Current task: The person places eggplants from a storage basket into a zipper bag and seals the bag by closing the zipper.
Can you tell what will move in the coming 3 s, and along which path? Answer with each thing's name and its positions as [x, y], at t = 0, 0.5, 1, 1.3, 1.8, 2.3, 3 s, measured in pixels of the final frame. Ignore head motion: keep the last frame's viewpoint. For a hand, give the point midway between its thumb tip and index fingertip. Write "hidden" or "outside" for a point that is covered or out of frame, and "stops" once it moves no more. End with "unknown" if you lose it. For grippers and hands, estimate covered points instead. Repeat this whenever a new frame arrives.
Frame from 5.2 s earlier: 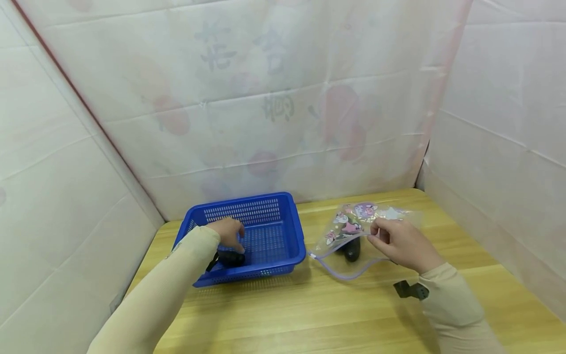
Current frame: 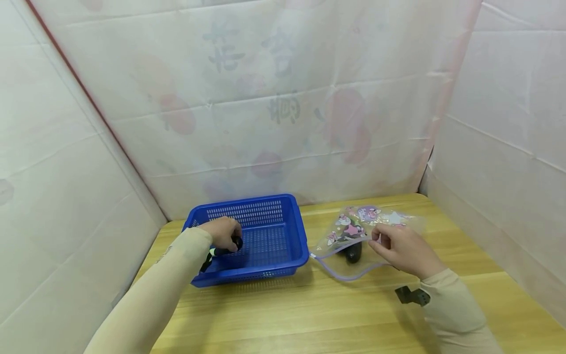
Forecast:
dark eggplant with green stem: [230, 244] [230, 242] [238, 235] [247, 231] [258, 225] [267, 226] hidden
left hand: [246, 246] [247, 242] [255, 237] [262, 236] [271, 230] [277, 231] unknown

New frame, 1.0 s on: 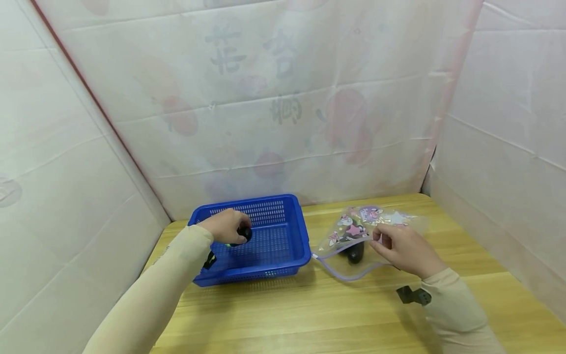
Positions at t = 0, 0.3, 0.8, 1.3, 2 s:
dark eggplant with green stem: [241, 235] [249, 231] [260, 225] [269, 226] hidden
left hand: [257, 237] [264, 236] [272, 230] [279, 231] unknown

